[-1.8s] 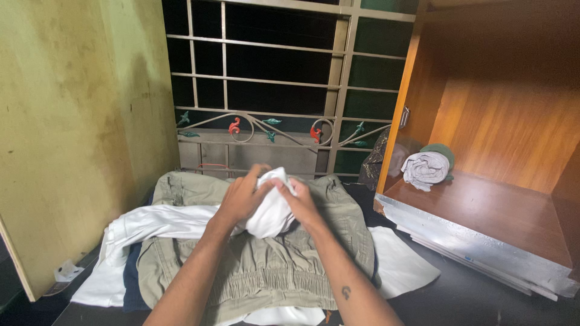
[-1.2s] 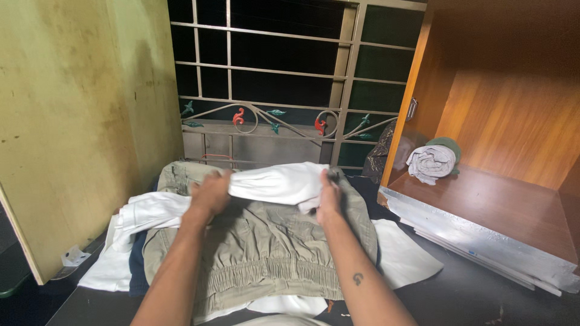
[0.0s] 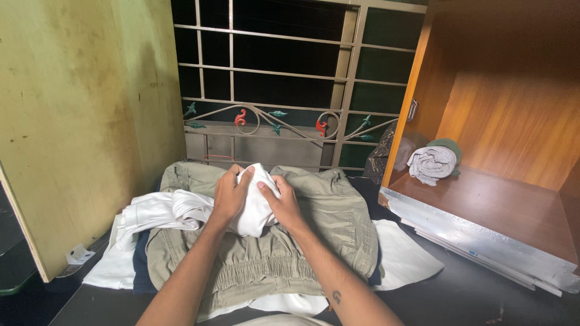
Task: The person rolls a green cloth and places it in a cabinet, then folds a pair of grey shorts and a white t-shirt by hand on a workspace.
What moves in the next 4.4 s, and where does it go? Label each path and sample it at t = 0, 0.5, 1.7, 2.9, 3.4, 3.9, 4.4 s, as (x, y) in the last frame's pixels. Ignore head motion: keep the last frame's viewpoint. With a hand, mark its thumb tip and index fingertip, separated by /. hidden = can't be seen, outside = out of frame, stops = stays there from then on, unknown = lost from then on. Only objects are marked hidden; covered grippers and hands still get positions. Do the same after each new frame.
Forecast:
white t-shirt: (253, 206) (248, 207) (252, 209) (254, 216) (242, 222) (251, 224) (275, 200)
left hand: (251, 170)/(246, 180) (239, 167)/(242, 176) (250, 167)/(245, 173) (253, 177)/(250, 183) (241, 174)/(242, 191) (238, 169)/(248, 163) (283, 225)/(266, 171)
right hand: (260, 185)/(264, 181) (253, 195)/(259, 175) (259, 183)/(263, 186) (269, 183)/(270, 188) (240, 190)/(254, 190) (251, 190)/(255, 201) (295, 171)/(283, 183)

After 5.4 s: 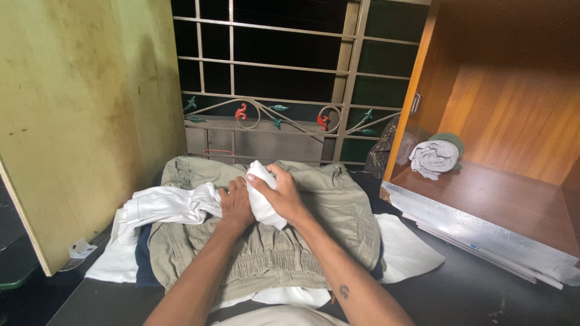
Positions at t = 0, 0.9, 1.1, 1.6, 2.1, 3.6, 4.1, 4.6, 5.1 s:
white t-shirt: (261, 201) (261, 204) (262, 203) (253, 206) (252, 207) (270, 190) (267, 189) (251, 191) (252, 194)
left hand: (261, 204)/(249, 180) (254, 158)/(253, 173) (252, 158)/(251, 176) (240, 157)/(242, 167) (231, 157)/(243, 178) (276, 189)/(257, 154) (246, 195)/(246, 162) (246, 192)/(237, 169) (261, 203)/(252, 179)
right hand: (250, 179)/(256, 178) (271, 166)/(269, 175) (274, 164)/(266, 168) (250, 175)/(267, 166) (241, 193)/(250, 182) (276, 178)/(272, 179) (274, 181)/(273, 169) (246, 201)/(251, 179) (247, 203)/(245, 180)

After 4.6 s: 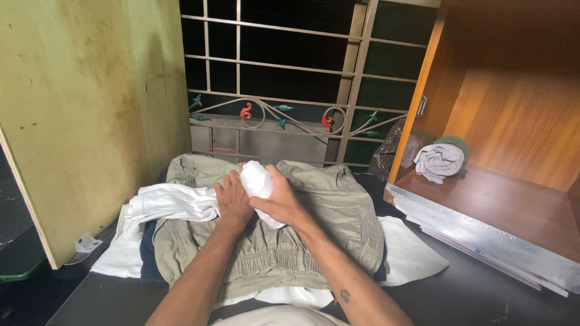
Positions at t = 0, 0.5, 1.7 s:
white t-shirt: (257, 190) (258, 193) (283, 185)
left hand: (251, 192)/(243, 168) (267, 202)/(257, 179) (302, 208)/(283, 152)
right hand: (252, 200)/(257, 179) (254, 203)/(251, 179) (302, 168)/(278, 171)

